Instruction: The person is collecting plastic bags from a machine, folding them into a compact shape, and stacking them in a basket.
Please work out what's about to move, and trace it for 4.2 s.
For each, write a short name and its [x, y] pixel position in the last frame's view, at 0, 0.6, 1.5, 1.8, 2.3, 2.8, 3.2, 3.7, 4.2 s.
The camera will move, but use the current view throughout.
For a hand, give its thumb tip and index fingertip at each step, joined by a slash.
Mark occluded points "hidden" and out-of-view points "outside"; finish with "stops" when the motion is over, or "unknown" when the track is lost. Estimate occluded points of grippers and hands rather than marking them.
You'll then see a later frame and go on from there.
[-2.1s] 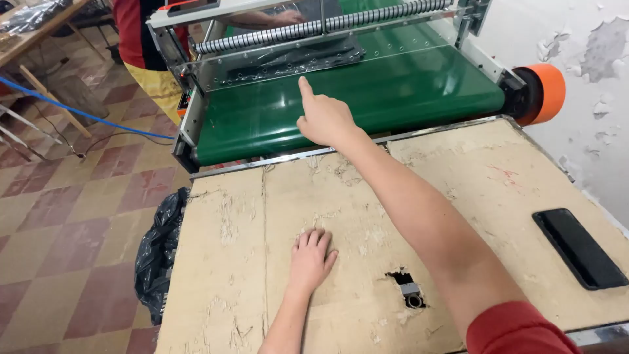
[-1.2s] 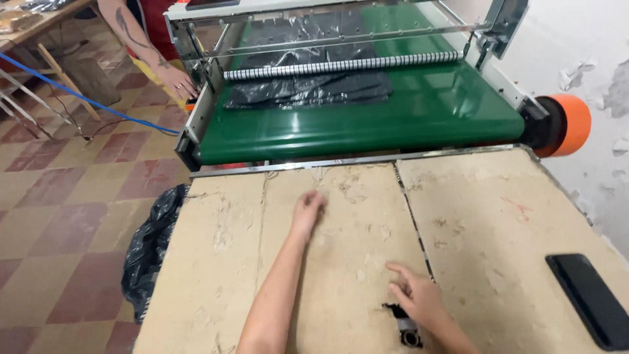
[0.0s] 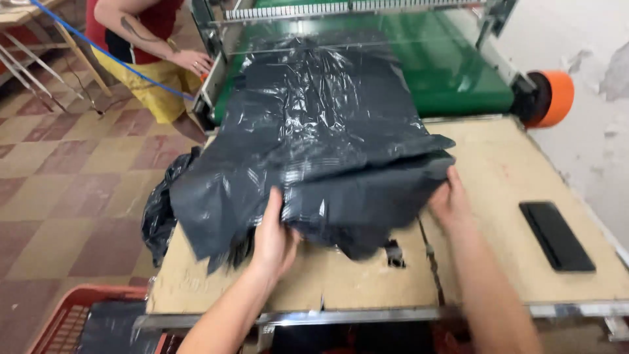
stack of black plastic bags: [310, 148] [317, 284] [399, 281] [392, 270] [377, 268] [333, 252] [318, 261] [317, 266] [334, 305]
left hand: [277, 197]/[294, 193] [208, 308]/[191, 307] [184, 320]/[182, 341] [183, 319]/[185, 334] [190, 330]/[184, 327] [187, 332]/[190, 347] [186, 329]/[193, 330] unknown
right hand: [452, 163]/[435, 159] [446, 255]/[465, 249] [431, 204]/[428, 193] [473, 267]/[475, 267] [476, 314]/[485, 312] [469, 322]/[470, 318] [474, 319]/[470, 319] outside [600, 269]/[588, 250]

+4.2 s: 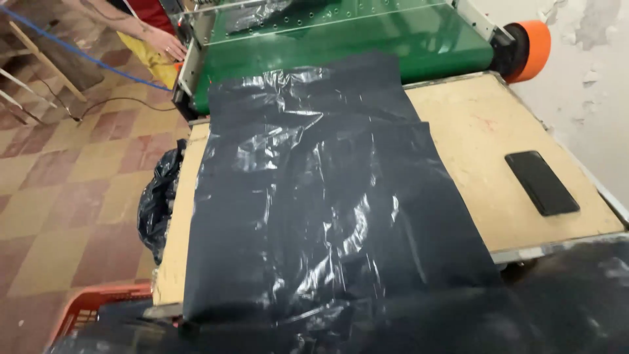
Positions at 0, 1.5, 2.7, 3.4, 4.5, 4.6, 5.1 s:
stack of black plastic bags: [324, 221] [321, 149] [309, 173] [316, 166] [323, 186] [319, 159] [322, 188]
left hand: [104, 280]/[114, 278] [197, 236]/[188, 243] [315, 142]/[304, 131] [317, 136]/[311, 123] [221, 135]/[219, 128] [207, 124]/[202, 119] [233, 244]/[227, 235]
right hand: [581, 202]/[569, 187] [438, 184]/[457, 164] [377, 111]/[394, 104] [394, 85]/[394, 73] [384, 105]/[386, 98] [395, 90]/[397, 83] [415, 212]/[416, 202]

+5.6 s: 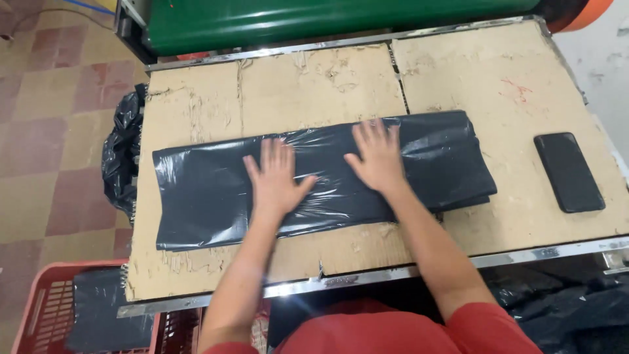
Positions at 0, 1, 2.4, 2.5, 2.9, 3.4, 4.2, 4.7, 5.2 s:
stack of black plastic bags: [322, 180] [347, 184] [396, 176] [393, 177] [114, 273] outside [112, 306] [104, 304] [94, 290]
left hand: [311, 179]/[287, 147] [307, 186]/[312, 197] [381, 137]/[374, 129] [358, 162]/[350, 151] outside outside [66, 301]/[40, 301] [155, 280]/[115, 270] [35, 282]/outside
right hand: [346, 155]/[354, 128] [378, 231]/[362, 234] [438, 183]/[480, 154] [432, 170]/[449, 147] [191, 311]/[189, 271] [147, 278]/[115, 263] [326, 177]/[325, 179] [272, 219]/[269, 203] [324, 203]/[317, 192]

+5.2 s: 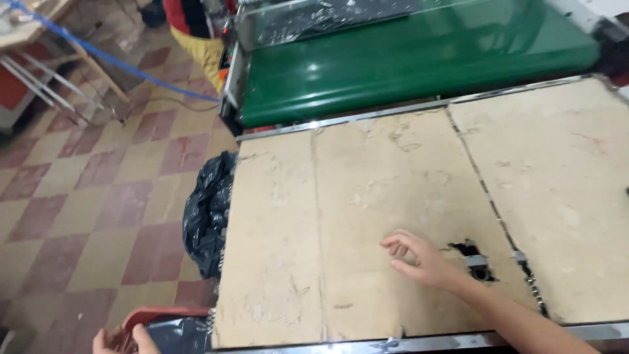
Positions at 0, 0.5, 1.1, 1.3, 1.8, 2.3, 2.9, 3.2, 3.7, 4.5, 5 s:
left hand: [138, 323]/[104, 329] [335, 201]/[330, 189] [358, 195]/[360, 192] [361, 196]/[362, 196] stops
right hand: [392, 260]/[384, 248] [460, 230]/[454, 220] [464, 207]/[475, 181] stops

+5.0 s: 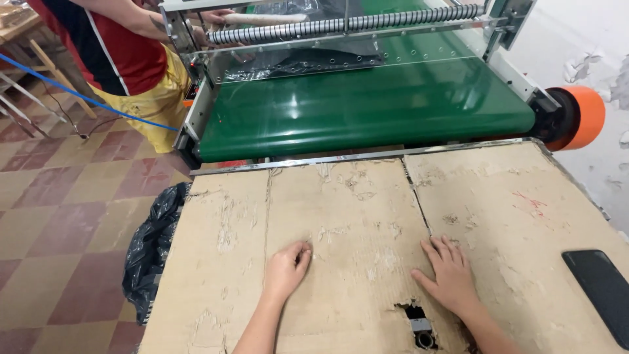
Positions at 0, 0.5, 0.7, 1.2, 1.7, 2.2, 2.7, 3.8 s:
left hand: [306, 253]/[309, 252] [294, 209]/[278, 187] [292, 216]/[267, 188] [290, 239]/[274, 221] [288, 241]/[279, 233] stops
right hand: [413, 270]/[423, 242] [412, 270]/[424, 241] [409, 272]/[422, 235] [402, 279]/[416, 241] [402, 278]/[416, 241] [402, 278]/[416, 241] [402, 278]/[416, 241] [379, 301]/[378, 261]

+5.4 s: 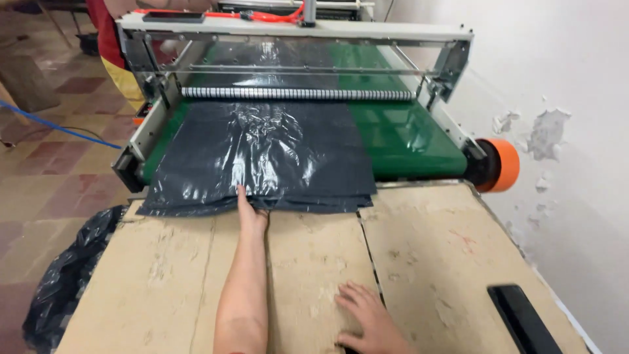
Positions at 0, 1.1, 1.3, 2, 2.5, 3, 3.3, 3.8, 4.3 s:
stack of black plastic bags: [263, 143] outside [263, 323] [269, 279] [264, 324] [271, 350] [281, 285] [271, 261] [281, 262]
left hand: [242, 185]/[253, 183] outside [114, 210]/[125, 218] outside outside [197, 346]/[169, 338] [281, 270]/[274, 245] [288, 261]/[276, 240] [303, 254]/[301, 230]
right hand: [335, 333]/[333, 297] outside [454, 335]/[447, 299] [428, 348]/[429, 331] outside outside/[350, 349] [324, 264]/[329, 243] [365, 198]/[377, 189] [367, 178]/[374, 173]

